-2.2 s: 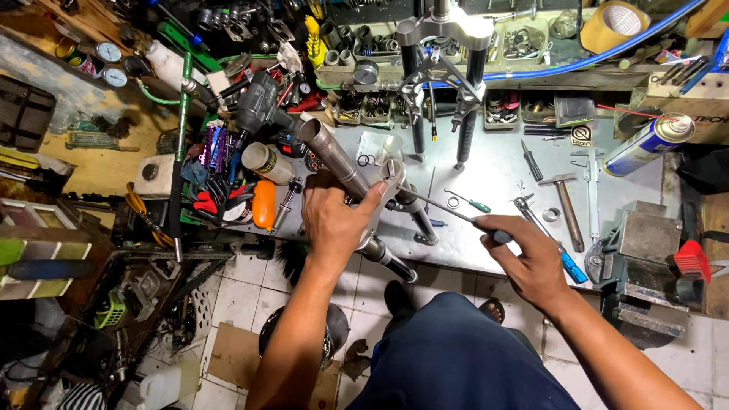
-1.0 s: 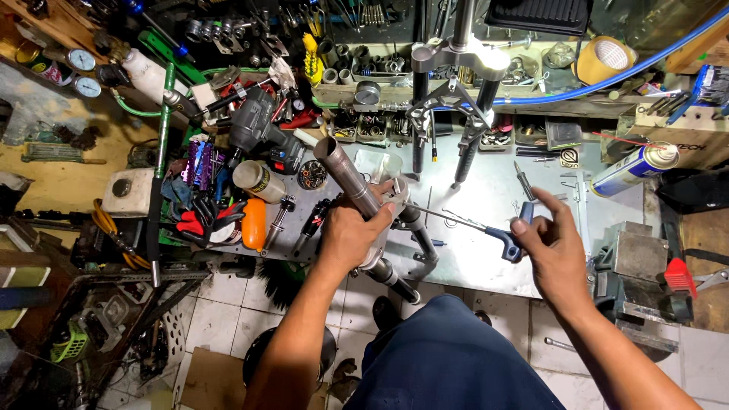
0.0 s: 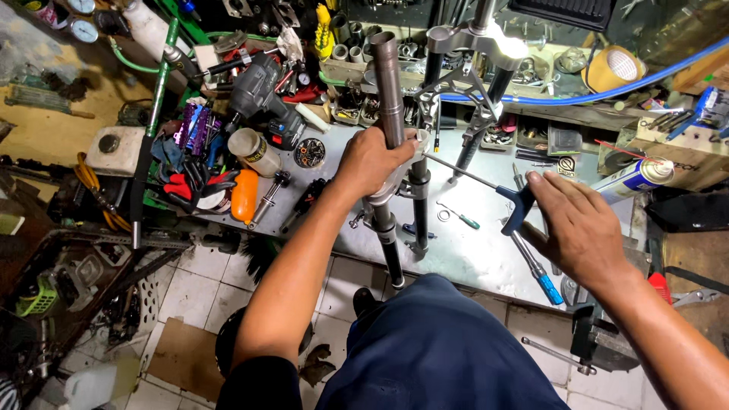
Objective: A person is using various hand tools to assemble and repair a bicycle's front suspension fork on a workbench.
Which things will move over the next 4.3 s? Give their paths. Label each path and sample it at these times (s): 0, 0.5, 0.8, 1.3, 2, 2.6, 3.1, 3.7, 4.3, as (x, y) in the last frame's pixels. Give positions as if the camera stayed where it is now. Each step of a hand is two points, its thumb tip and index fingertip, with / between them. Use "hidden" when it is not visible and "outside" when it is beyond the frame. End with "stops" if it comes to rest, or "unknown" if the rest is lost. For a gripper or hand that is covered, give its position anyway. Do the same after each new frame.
suspension fork with silver crown and dark steerer tube: (399, 171) (412, 169) (409, 174) (393, 176) (387, 179) (398, 199) (392, 192) (392, 193) (387, 184)
large blue T-handle hex key: (499, 190) (520, 191) (512, 200) (493, 212) (482, 234) (481, 264) (477, 257) (476, 253) (483, 256)
left hand: (414, 144)/(414, 138) (436, 149)/(410, 169) (432, 151)/(420, 166) (412, 156)/(414, 150) (403, 172)/(413, 156) (414, 200)/(424, 176) (407, 190)/(415, 173) (406, 189)/(412, 170) (405, 183)/(396, 176)
right hand: (519, 217)/(532, 180) (548, 192)/(579, 149) (534, 226)/(534, 198) (532, 257)/(516, 216) (523, 256)/(517, 221) (496, 293)/(511, 272) (510, 266)/(517, 316) (488, 287)/(497, 261) (482, 276)/(492, 258)

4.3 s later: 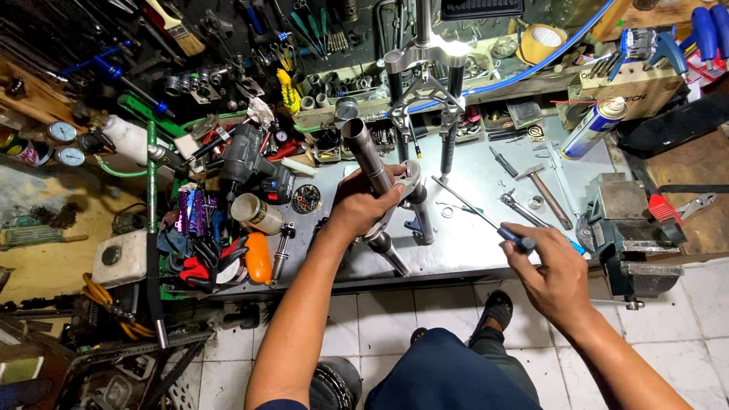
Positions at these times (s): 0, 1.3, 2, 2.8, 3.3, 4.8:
large blue T-handle hex key: (496, 227) (477, 226) (469, 224) (476, 225) (465, 223) (472, 216)
left hand: (405, 189)/(394, 186) (409, 190)/(397, 187) (404, 187)/(392, 187) (405, 186)/(393, 185) (399, 183)/(392, 180) (393, 192)/(377, 160)
right hand: (503, 244)/(504, 226) (481, 235)/(469, 232) (477, 237)/(470, 221) (473, 231)/(470, 220) (469, 230)/(463, 220) (474, 228)/(473, 215)

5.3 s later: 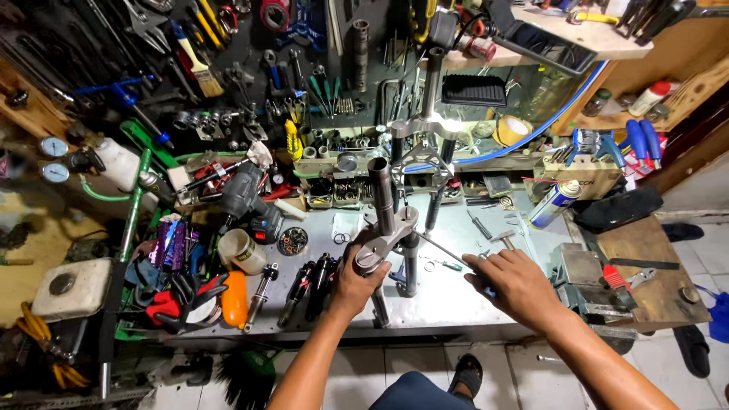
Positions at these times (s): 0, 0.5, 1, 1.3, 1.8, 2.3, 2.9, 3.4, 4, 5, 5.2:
suspension fork with silver crown and dark steerer tube: (388, 240) (419, 218) (422, 220) (412, 223) (396, 228) (395, 228) (394, 228) (397, 232) (397, 234) (391, 240) (390, 237)
large blue T-handle hex key: (464, 263) (461, 285) (466, 276) (456, 274) (462, 275) (460, 280) (466, 269) (469, 277) (468, 284) (451, 302) (444, 304)
left hand: (387, 266)/(365, 237) (417, 240)/(400, 213) (416, 241)/(400, 217) (409, 246)/(394, 231) (401, 247)/(381, 237) (395, 251)/(376, 236) (397, 253)/(379, 243) (400, 256)/(380, 244) (398, 260)/(380, 245) (388, 265)/(376, 252) (384, 264)/(373, 250)
right hand: (469, 274)/(466, 260) (465, 296)/(463, 282) (470, 285)/(466, 271) (471, 279)/(462, 266) (491, 278)/(475, 261) (485, 275)/(475, 269) (488, 272)/(519, 233) (491, 284)/(478, 296) (500, 313)/(485, 268) (473, 327)/(472, 323) (465, 328)/(478, 345)

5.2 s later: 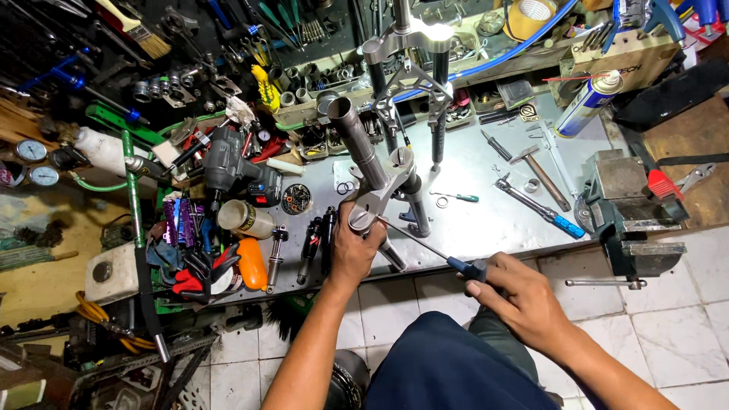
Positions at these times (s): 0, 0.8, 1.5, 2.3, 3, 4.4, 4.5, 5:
suspension fork with silver crown and dark steerer tube: (382, 191) (386, 191) (409, 192) (411, 192) (389, 194) (407, 177) (407, 180) (403, 196)
large blue T-handle hex key: (449, 261) (459, 250) (471, 251) (461, 266) (485, 237) (453, 242) (453, 242) (438, 259)
left hand: (379, 224)/(366, 209) (386, 222)/(369, 206) (410, 222)/(389, 207) (403, 224)/(387, 199) (375, 215)/(362, 192) (405, 209)/(387, 183) (403, 214)/(384, 189) (397, 230)/(377, 219)
right hand: (473, 285)/(489, 299) (487, 289)/(483, 246) (483, 269)/(475, 236) (473, 286)/(465, 263) (491, 281)/(486, 243) (476, 263)/(462, 247) (471, 266)/(461, 243) (459, 287)/(444, 260)

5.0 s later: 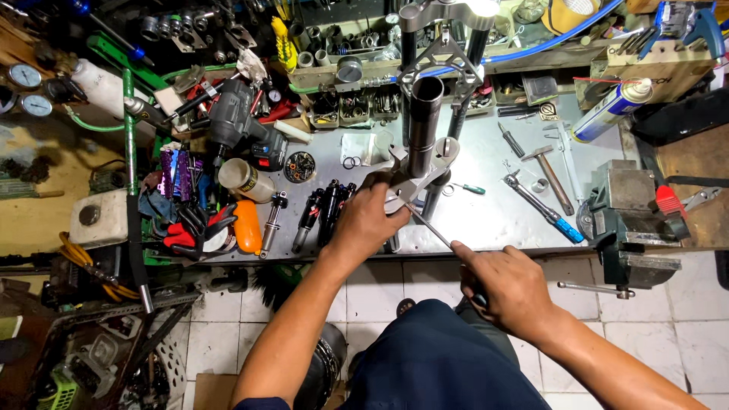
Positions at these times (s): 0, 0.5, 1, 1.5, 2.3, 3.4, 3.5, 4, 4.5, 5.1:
suspension fork with silver crown and dark steerer tube: (419, 179) (416, 181) (412, 181) (410, 172) (403, 165) (398, 147) (401, 145) (406, 141) (398, 149) (399, 149)
large blue T-handle hex key: (451, 246) (467, 242) (484, 210) (480, 198) (482, 209) (577, 167) stops
wooden-handled hammer: (550, 177) (550, 177) (550, 177) (550, 177) (550, 177) (550, 177) (550, 177) (541, 171) (547, 156) (457, 105)
left hand: (408, 212)/(389, 198) (407, 212)/(389, 180) (408, 205)/(383, 170) (424, 174)/(407, 142) (423, 164)/(399, 137) (373, 129)/(357, 126) (380, 128)/(365, 129) (374, 129)/(365, 118) (372, 136)/(370, 127) (381, 128)/(384, 112)
right hand: (464, 276)/(454, 248) (475, 282)/(473, 245) (495, 238)/(489, 211) (490, 227)/(484, 200) (485, 239)/(485, 211) (544, 194)/(559, 188) (546, 182)/(564, 181) (540, 182)/(551, 180) (549, 169)/(551, 161) (492, 129)/(474, 100)

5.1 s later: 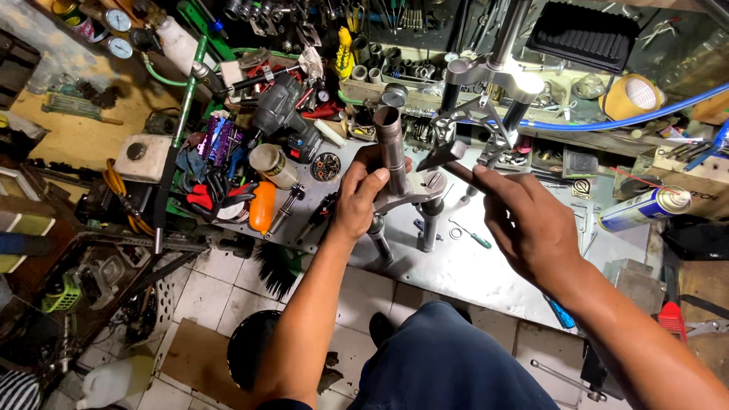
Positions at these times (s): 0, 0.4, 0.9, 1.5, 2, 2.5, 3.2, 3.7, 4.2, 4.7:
suspension fork with silver crown and dark steerer tube: (401, 194) (403, 195) (403, 196) (406, 222) (385, 224) (380, 223) (379, 223) (375, 226) (379, 225) (345, 216)
wooden-handled hammer: (462, 172) (456, 166) (460, 161) (436, 189) (409, 187) (406, 190) (413, 185) (411, 189) (411, 188) (416, 205)
left hand: (389, 170)/(398, 155) (392, 171)/(400, 156) (406, 177)/(391, 156) (396, 208)/(392, 194) (381, 207)/(370, 190) (378, 212)/(369, 191) (373, 226)/(361, 205) (369, 217)/(359, 197) (371, 215)/(368, 199) (360, 239)/(325, 218)
right hand: (492, 203)/(480, 173) (491, 190)/(468, 165) (488, 187)/(477, 161) (409, 208)/(408, 198) (385, 205)/(385, 189) (392, 210)/(399, 206) (397, 200)/(391, 186) (395, 205)/(398, 202) (388, 209)/(399, 208) (399, 205)/(408, 223)

